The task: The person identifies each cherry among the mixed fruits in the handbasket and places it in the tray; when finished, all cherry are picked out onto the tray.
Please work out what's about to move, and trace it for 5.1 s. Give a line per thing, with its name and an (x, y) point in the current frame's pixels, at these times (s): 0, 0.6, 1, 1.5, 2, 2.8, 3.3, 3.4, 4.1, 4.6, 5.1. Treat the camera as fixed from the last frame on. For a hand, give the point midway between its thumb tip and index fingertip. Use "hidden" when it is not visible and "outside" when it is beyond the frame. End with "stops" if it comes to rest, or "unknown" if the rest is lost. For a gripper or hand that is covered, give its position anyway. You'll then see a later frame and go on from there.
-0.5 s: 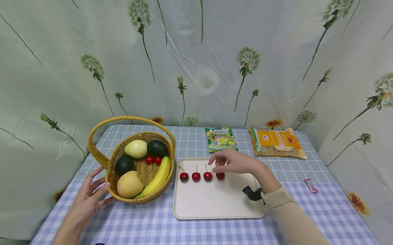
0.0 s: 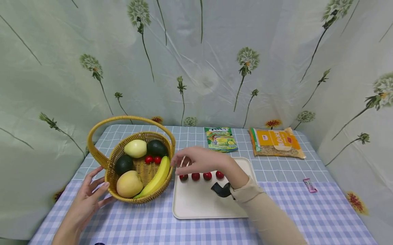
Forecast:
red cherry with stem: (149, 160) (149, 160) hidden hidden hidden (146, 170) (146, 172) (146, 172) (143, 169) (142, 166) (149, 166)
right hand: (171, 172) (138, 167) (134, 163) (134, 162) (138, 167) (145, 171) (145, 175) (144, 175) (138, 174) (138, 171) (145, 169)

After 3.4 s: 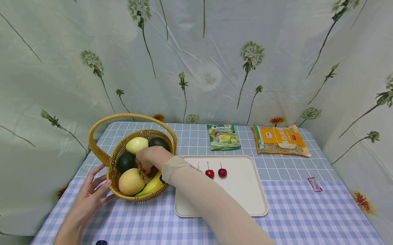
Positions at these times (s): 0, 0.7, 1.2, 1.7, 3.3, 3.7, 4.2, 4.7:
red cherry with stem: (148, 170) (145, 167) (143, 164) (150, 164) (220, 162) (231, 166) (233, 172) (235, 172)
right hand: (145, 173) (139, 172) (140, 169) (146, 167) (218, 164) (229, 168) (232, 173) (233, 173)

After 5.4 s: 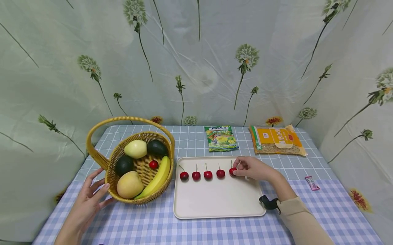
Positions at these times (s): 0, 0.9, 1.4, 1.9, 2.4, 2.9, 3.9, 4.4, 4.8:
right hand: (232, 173) (233, 169) (209, 171) (168, 182) (144, 176) (142, 167) (151, 169) stops

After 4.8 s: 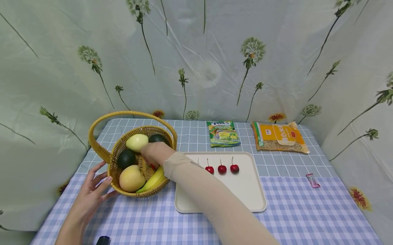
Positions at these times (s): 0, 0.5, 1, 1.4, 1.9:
right hand: (153, 165) (154, 168) (149, 170) (146, 170) unknown

